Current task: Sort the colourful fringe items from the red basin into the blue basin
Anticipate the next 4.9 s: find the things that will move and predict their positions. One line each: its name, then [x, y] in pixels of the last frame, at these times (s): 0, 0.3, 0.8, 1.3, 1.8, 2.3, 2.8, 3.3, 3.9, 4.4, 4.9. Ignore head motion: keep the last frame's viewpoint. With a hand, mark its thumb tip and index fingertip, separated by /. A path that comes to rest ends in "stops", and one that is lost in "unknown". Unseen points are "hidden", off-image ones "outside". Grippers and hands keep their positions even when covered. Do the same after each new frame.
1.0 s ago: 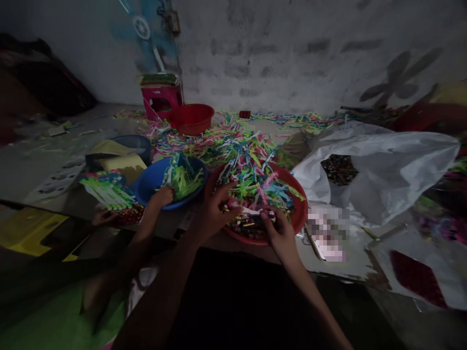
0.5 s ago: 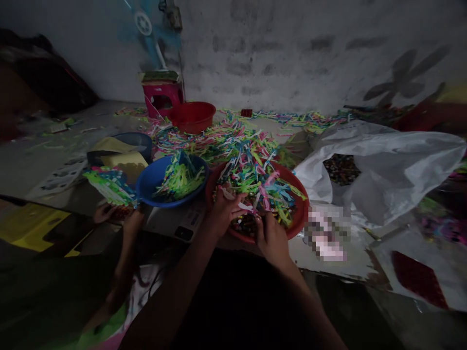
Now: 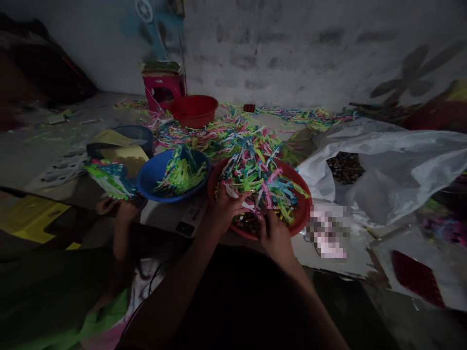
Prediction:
pale pink fringe strip: [240, 199] [241, 199] [197, 152] [198, 159] [201, 170] stops
pink fringe strip: hidden hidden hidden hidden [238, 181] [245, 204] [238, 193] [238, 194] [237, 196] [239, 196] [199, 166]
left hand: [247, 196]/[233, 180] [247, 198]/[238, 183] [199, 158]/[196, 148] [238, 173]/[235, 165] [223, 182]/[223, 183] [235, 196]/[236, 200] [248, 195]/[240, 188] [251, 198]/[241, 189] [250, 199]/[242, 189] [248, 201]/[249, 197] [211, 172]/[207, 162]
right hand: [259, 217]/[257, 216] [256, 216]/[255, 221] [245, 217]/[248, 216] [252, 218]/[254, 209] [257, 213]/[262, 199] [260, 209]/[261, 208] [267, 214]/[263, 212] [256, 216]/[259, 215] [252, 217]/[255, 215] [251, 215]/[250, 218] [241, 222]/[242, 221]

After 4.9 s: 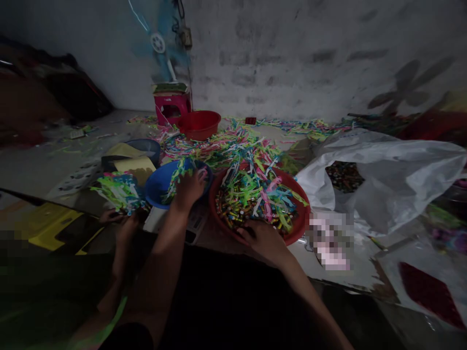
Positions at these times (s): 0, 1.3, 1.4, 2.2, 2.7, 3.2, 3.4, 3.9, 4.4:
pink fringe strip: [201, 175] [197, 186] stops
light green fringe strip: hidden [245, 206] [242, 204] [240, 204] [242, 205] [199, 163] hidden hidden hidden
pale whitish-green fringe strip: hidden hidden hidden hidden hidden hidden hidden [242, 181] [251, 211]
left hand: [212, 181]/[209, 172] [248, 207]/[248, 201] [242, 198]/[241, 194] [245, 202]/[238, 194] [247, 207]/[248, 202] [204, 173]/[202, 165] [215, 178]/[212, 164] [240, 184]/[241, 180] [246, 216]/[246, 206]
right hand: [240, 228]/[241, 228] [261, 220]/[262, 219] [265, 218]/[265, 217] [259, 220]/[255, 217] [253, 223]/[253, 231] [245, 228]/[248, 235] [244, 230]/[247, 238] [250, 232]/[248, 230] [265, 223]/[262, 221]

